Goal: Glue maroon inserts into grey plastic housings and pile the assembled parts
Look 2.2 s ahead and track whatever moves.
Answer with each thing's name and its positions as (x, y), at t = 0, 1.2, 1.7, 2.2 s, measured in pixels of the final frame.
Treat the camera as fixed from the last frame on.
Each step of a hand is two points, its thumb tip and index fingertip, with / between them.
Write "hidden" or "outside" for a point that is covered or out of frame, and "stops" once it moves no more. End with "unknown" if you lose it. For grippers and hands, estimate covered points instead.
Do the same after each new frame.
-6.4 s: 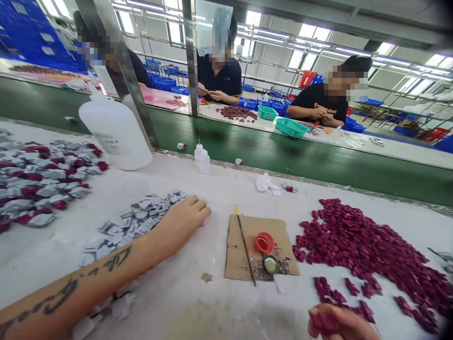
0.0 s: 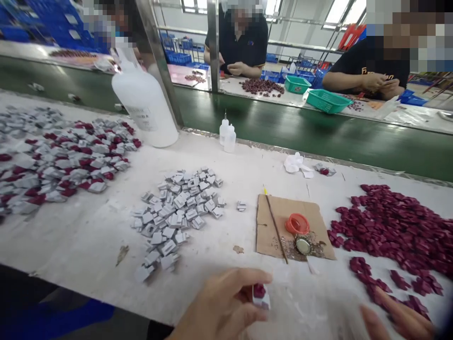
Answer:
grey plastic housing: (241, 206) hidden hidden (250, 314)
maroon insert: hidden hidden (322, 263) (301, 244)
left hand: (258, 308)/(270, 283) (237, 220)/(250, 222) unknown

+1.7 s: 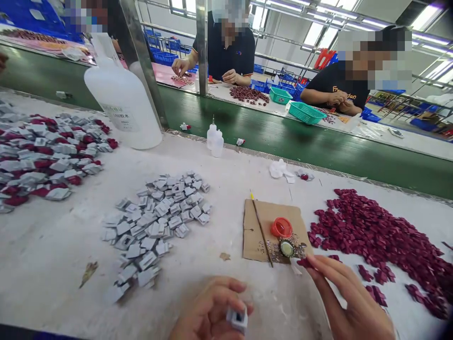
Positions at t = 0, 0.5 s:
maroon insert: (304, 263) (285, 245)
right hand: (314, 276)/(306, 263) (296, 254)/(288, 245)

